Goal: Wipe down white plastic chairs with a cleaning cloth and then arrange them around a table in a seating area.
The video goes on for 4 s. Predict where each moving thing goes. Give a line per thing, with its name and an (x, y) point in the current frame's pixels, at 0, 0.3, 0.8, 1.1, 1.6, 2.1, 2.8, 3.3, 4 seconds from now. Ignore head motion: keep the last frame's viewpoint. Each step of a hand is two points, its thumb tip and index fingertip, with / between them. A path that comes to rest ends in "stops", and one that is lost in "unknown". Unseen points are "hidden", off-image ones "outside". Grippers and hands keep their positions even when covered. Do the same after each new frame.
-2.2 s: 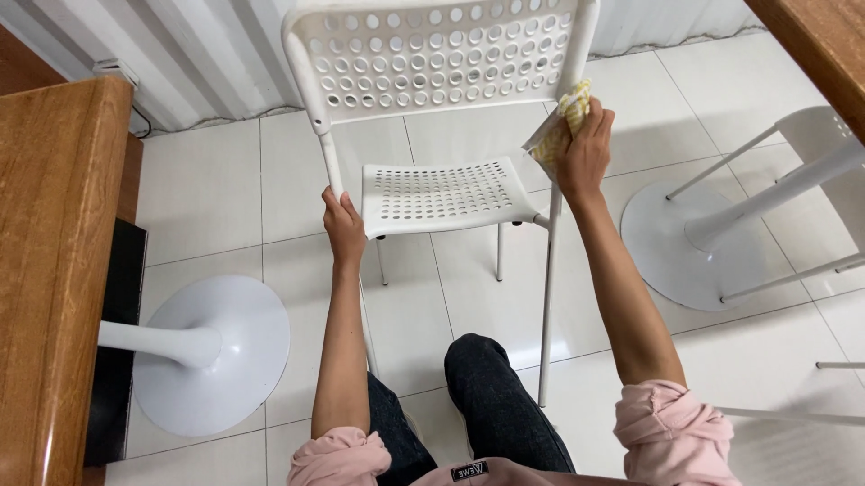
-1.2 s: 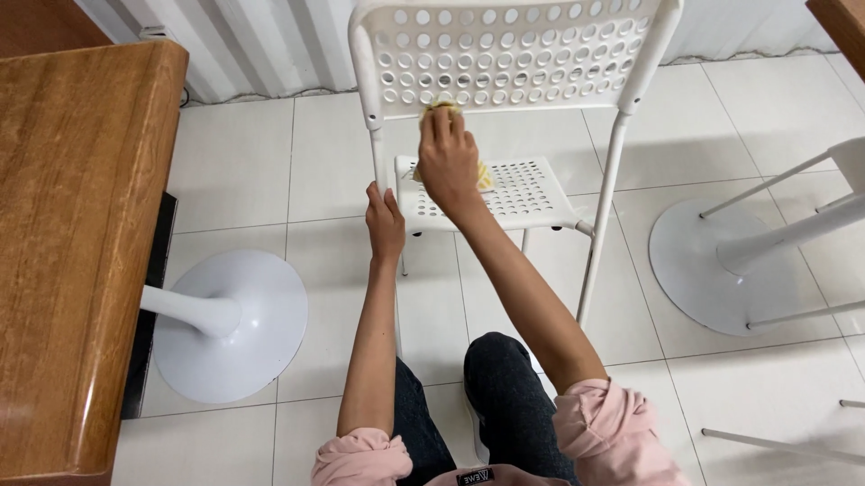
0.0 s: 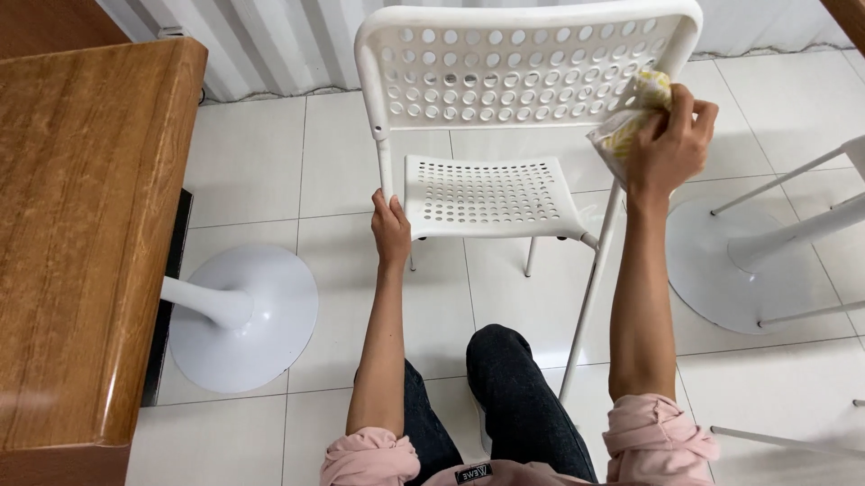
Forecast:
yellow and white cleaning cloth: (632, 124) (598, 141) (498, 144) (490, 142) (424, 137) (429, 114) (647, 77) (463, 71) (574, 61)
right hand: (667, 114)/(667, 88) (589, 134)/(602, 107) (489, 133)/(489, 115) (479, 132)/(479, 114) (399, 124)/(394, 109) (413, 107)/(401, 84) (658, 96)/(688, 49) (458, 69)/(480, 42) (575, 44)/(568, 16)

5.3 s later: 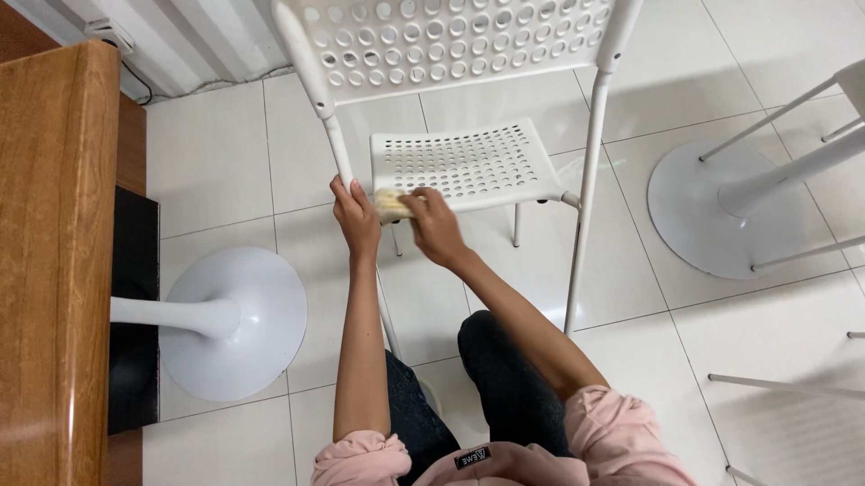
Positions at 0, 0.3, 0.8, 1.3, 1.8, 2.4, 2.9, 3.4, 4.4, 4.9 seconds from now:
yellow and white cleaning cloth: (392, 205) (603, 221) (594, 281) (567, 270) (533, 209) (521, 168) (67, 280) hidden hidden hidden
white perforated plastic chair: (462, 128) (460, 158) (463, 229) (444, 213) (419, 206) (427, 181) stops
left hand: (353, 183)/(350, 177) (357, 226)/(351, 219) (367, 316)/(369, 307) (336, 290)/(352, 286) (341, 253)/(344, 253) (424, 348)/(422, 367) (74, 303)/(57, 295) unknown
right hand: (411, 212)/(400, 198) (621, 226)/(644, 215) (606, 279)/(621, 267) (581, 262)/(596, 254) (544, 216)/(550, 211) (545, 144)/(543, 133) (352, 245)/(342, 182) (627, 381)/(640, 354) outside outside

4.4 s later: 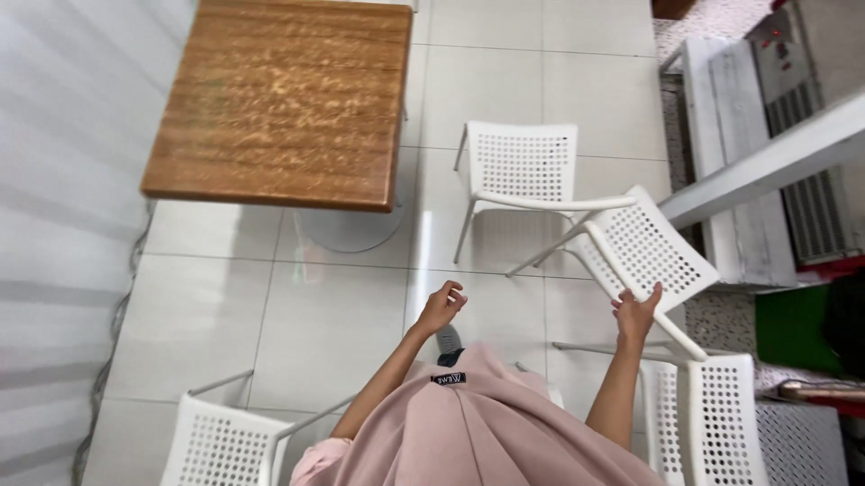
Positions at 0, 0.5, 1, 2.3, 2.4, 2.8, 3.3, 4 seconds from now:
white perforated plastic chair: (524, 173) (524, 169) (516, 186) (419, 296) (417, 305) (375, 320) (323, 321) (219, 303)
white perforated plastic chair: (649, 263) (644, 245) (680, 241) (664, 250) (664, 250) (664, 250) (664, 250) hidden
left hand: (466, 300)/(462, 292) (505, 185)/(491, 201) (483, 198)/(473, 208) (340, 254)/(343, 248) (336, 253)/(342, 247) (279, 259)/(300, 246) (226, 261)/(229, 255) (131, 222)/(143, 215)
right hand: (627, 292)/(660, 285) (631, 289)/(645, 289) (694, 285)/(717, 290) (402, 379)/(406, 395) (389, 384)/(391, 399) (313, 401)/(317, 415) (224, 396)/(226, 403) (90, 349)/(93, 354)

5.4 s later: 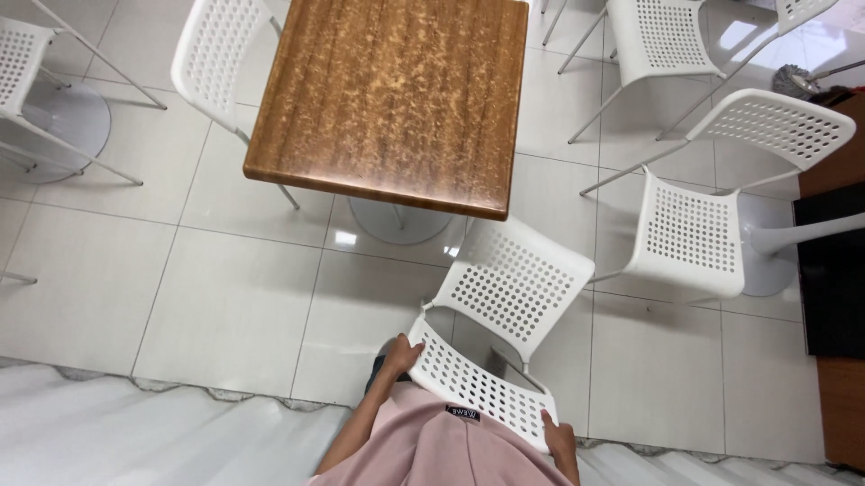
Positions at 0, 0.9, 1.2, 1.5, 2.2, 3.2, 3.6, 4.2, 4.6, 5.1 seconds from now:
white perforated plastic chair: (500, 321) (439, 325) (439, 323) (424, 315) (419, 323) (397, 315) (399, 297) (384, 288) stops
left hand: (421, 345)/(410, 344) (343, 358)/(340, 356) (351, 349)/(343, 346) (340, 355)/(328, 351) (335, 347)/(328, 345) (310, 358)/(303, 356) (312, 337)/(302, 334) (299, 328)/(295, 330) (292, 312)/(292, 315) (288, 313)/(287, 316)
right hand: (545, 410)/(545, 433) (472, 420)/(476, 441) (469, 421)/(470, 442) (463, 413)/(465, 431) (462, 422)/(469, 447) (458, 395)/(467, 410) (455, 370)/(465, 383) (442, 342)/(457, 351) (438, 337)/(451, 346) (436, 337)/(449, 337)

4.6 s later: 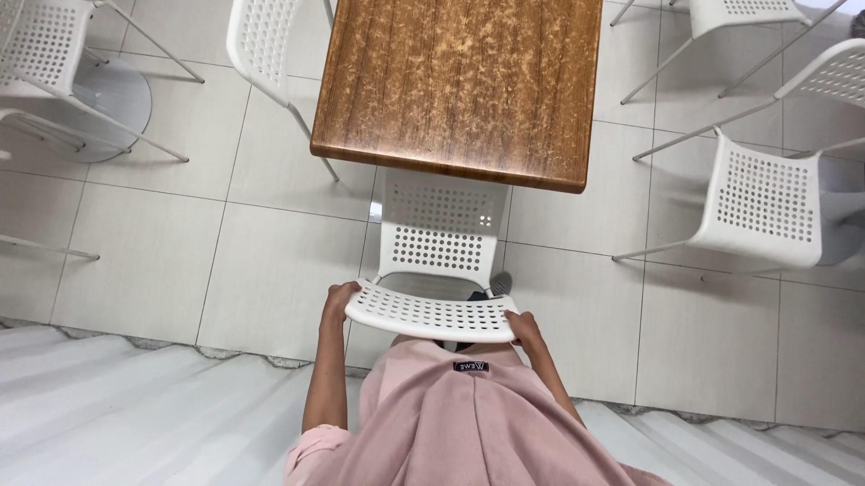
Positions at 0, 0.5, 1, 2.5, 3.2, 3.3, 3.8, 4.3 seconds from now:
white perforated plastic chair: (778, 178) (778, 178) (778, 178) (778, 178) (778, 178) (778, 178) (778, 178) (791, 166)
left hand: (361, 288)/(360, 290) (358, 288)/(355, 290) (356, 289)/(354, 292) (364, 292)/(354, 298) (490, 349)/(490, 354) (525, 340)/(515, 345) (632, 220)/(626, 221) (832, 82)/(834, 56)
right hand: (506, 311)/(517, 319) (508, 311)/(517, 311) (506, 313)/(516, 311) (526, 313)/(527, 318) (722, 322)/(716, 323) (739, 310)/(732, 311) (774, 260)/(763, 258) outside

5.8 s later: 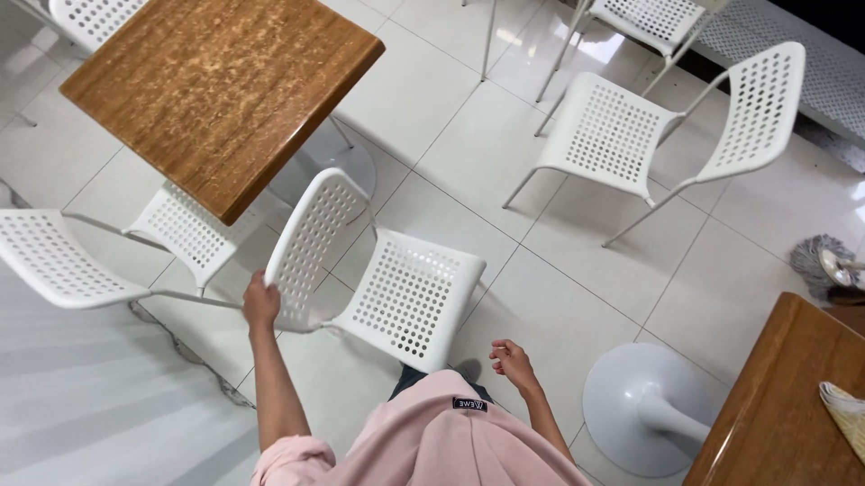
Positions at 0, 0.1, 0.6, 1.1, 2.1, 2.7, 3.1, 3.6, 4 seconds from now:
white perforated plastic chair: (378, 283) (365, 297) (347, 323) (394, 267) (434, 268) (436, 259) (405, 239) (379, 211) (373, 201)
left hand: (275, 286)/(267, 273) (261, 323)/(248, 314) (279, 413)/(272, 420) (391, 337)/(381, 344) (332, 282)/(351, 289) (349, 292)/(351, 294) (326, 299)/(332, 299) (315, 250)/(320, 257) (311, 225)/(315, 232)
right hand: (494, 351)/(492, 347) (485, 345)/(482, 341) (465, 339)/(459, 336) (496, 343)/(488, 339) (482, 313)/(484, 322) (485, 305)/(498, 312) (465, 253)/(475, 260) (428, 164)/(440, 170) (402, 132)/(416, 137)

